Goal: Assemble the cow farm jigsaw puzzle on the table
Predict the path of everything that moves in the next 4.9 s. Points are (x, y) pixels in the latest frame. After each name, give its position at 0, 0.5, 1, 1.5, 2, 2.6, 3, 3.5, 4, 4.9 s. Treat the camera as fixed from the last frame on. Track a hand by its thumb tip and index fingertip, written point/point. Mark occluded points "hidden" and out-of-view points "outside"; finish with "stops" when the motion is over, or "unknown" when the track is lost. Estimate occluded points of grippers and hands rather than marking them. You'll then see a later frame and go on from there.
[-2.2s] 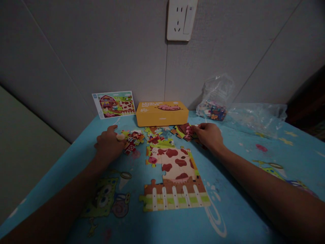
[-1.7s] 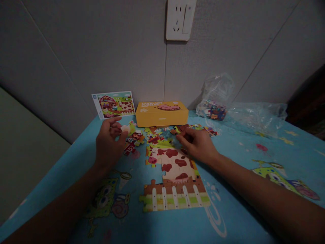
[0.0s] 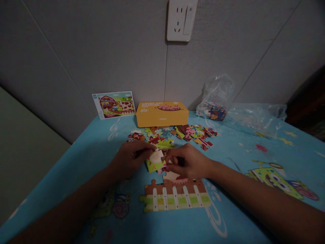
green and cream puzzle piece: (156, 160) (157, 158) (176, 133) (183, 126) hidden hidden hidden hidden hidden hidden
green cow-leg puzzle piece: hidden hidden hidden hidden hidden hidden hidden (170, 132) (172, 135) (163, 157)
left hand: (150, 151)/(155, 151) (152, 149)/(154, 145) (128, 142)/(132, 129) (139, 144)/(139, 137) (134, 140)/(133, 132) (147, 152)/(150, 142) (147, 152)/(148, 142) (151, 161)/(153, 144) (152, 163)/(149, 143) (154, 156)/(156, 154)
right hand: (167, 169)/(167, 165) (165, 168)/(161, 160) (182, 132)/(181, 135) (180, 132)/(178, 126) (170, 142)/(167, 136) (176, 139)/(167, 134) (176, 139)/(167, 137) (177, 132)/(176, 131) (176, 137)/(176, 142) (164, 163)/(172, 166)

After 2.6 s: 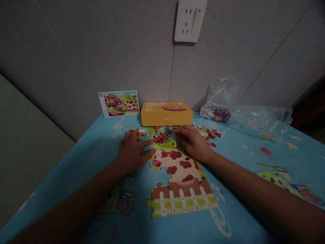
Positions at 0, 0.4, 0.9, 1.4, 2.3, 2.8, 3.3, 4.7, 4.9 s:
green cow-leg puzzle piece: hidden hidden (174, 132) (176, 135) (168, 156) (166, 157) (165, 158) (159, 178) (159, 178)
left hand: (151, 151)/(153, 141) (151, 151)/(151, 141) (155, 160)/(157, 143) (156, 162)/(153, 142) (159, 155)/(160, 153) (159, 158)/(161, 153) (158, 156)/(156, 158) (159, 171)/(156, 172) (158, 170)/(155, 173)
right hand: (180, 139)/(171, 134) (180, 139)/(171, 136) (182, 132)/(180, 132) (180, 137)/(180, 142) (169, 162)/(177, 166) (171, 151)/(171, 157) (173, 152)/(175, 158) (173, 149)/(178, 159) (173, 150)/(178, 159)

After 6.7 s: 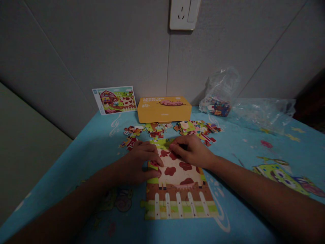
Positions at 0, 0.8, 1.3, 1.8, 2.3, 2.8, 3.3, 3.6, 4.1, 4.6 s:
farmer puzzle piece: hidden hidden hidden hidden hidden (132, 130) (134, 132) (135, 133) (157, 147) (160, 147)
left hand: (159, 173)/(162, 170) (158, 173)/(163, 173) (159, 170)/(161, 171) (157, 167)/(159, 171) (154, 166)/(155, 170) (152, 154)/(150, 158) (136, 138)/(130, 127) (137, 136)/(130, 126) (157, 155)/(158, 132) (152, 146)/(158, 135)
right hand: (170, 146)/(176, 155) (170, 146)/(176, 155) (170, 148)/(176, 157) (168, 174)/(167, 177) (169, 175)/(170, 179) (173, 156)/(171, 160) (173, 155)/(173, 158) (173, 155)/(172, 158) (166, 157)/(166, 158) (169, 152)/(170, 153)

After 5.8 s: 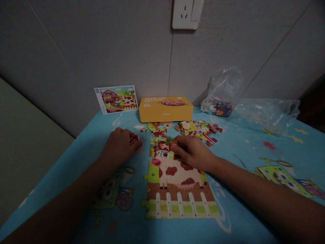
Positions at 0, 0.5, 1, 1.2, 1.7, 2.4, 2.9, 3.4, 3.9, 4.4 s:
farmer puzzle piece: (163, 149) (162, 149) (163, 149) (163, 149) (163, 151) (138, 132) (138, 132) hidden hidden hidden
red barn puzzle piece: (134, 140) (134, 139) (146, 138) (151, 147) (151, 146) (128, 133) (128, 134) (127, 136) stops
green and pink puzzle piece: hidden hidden hidden hidden hidden (187, 126) (186, 126) (181, 131) (166, 147) (141, 130)
left hand: (140, 141)/(132, 138) (139, 140)/(130, 135) (150, 141)/(151, 134) (151, 139)/(154, 134) (160, 149)/(161, 146) (136, 129)/(130, 128) (142, 133)/(143, 131) (153, 146)/(157, 129) (157, 152)/(163, 143) (140, 139)/(137, 128)
right hand: (171, 147)/(174, 152) (171, 147)/(174, 152) (171, 147)/(174, 152) (171, 147)/(174, 152) (171, 148)/(173, 152) (188, 125)/(190, 131) (186, 130)/(189, 124) (182, 137)/(181, 127) (168, 159)/(164, 140) (185, 131)/(191, 125)

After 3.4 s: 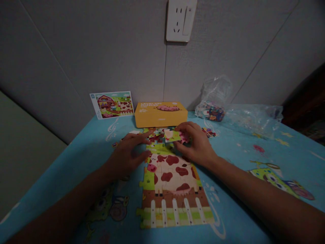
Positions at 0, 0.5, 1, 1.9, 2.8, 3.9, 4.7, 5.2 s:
green and pink puzzle piece: (175, 136) (160, 153) (136, 136) (136, 134) (136, 134) hidden hidden hidden
pale blue and red puzzle piece: hidden hidden hidden (154, 140) (153, 153) (150, 143) (154, 151) (153, 147)
orange-brown puzzle piece: hidden hidden hidden hidden hidden (167, 157) (171, 150) (172, 144)
left hand: (148, 152)/(152, 135) (152, 158)/(158, 149) (135, 145)/(133, 133) (153, 155)/(154, 143) (158, 164)/(157, 157) (153, 150)/(148, 147) (149, 151)/(151, 145) (147, 146)/(145, 145)
right hand: (176, 142)/(176, 133) (163, 164)/(159, 146) (180, 136)/(186, 130) (170, 155)/(165, 145) (163, 169)/(161, 155) (166, 161)/(162, 153) (170, 149)/(166, 142) (173, 142)/(173, 136)

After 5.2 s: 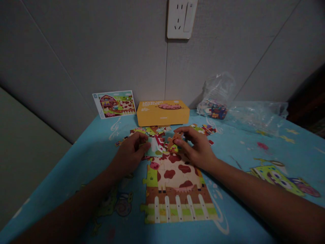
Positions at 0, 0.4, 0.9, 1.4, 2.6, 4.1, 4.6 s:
pale blue and red puzzle piece: (155, 145) (153, 145) (155, 143) (154, 156) (124, 128) hidden hidden
orange-brown puzzle piece: (175, 142) (174, 143) (170, 151) (166, 153) hidden hidden hidden
green and tan puzzle piece: hidden hidden hidden hidden (194, 127) (182, 138) (182, 132)
left hand: (150, 144)/(147, 143) (148, 141)/(145, 141) (149, 144)/(147, 142) (161, 165)/(163, 148) (131, 132)/(120, 125) (137, 133)/(137, 128) (147, 142)/(147, 135)
right hand: (176, 140)/(175, 134) (175, 141)/(176, 139) (172, 151)/(174, 147) (165, 162)/(163, 146) (190, 130)/(198, 123) (182, 140)/(183, 130) (183, 136)/(179, 132)

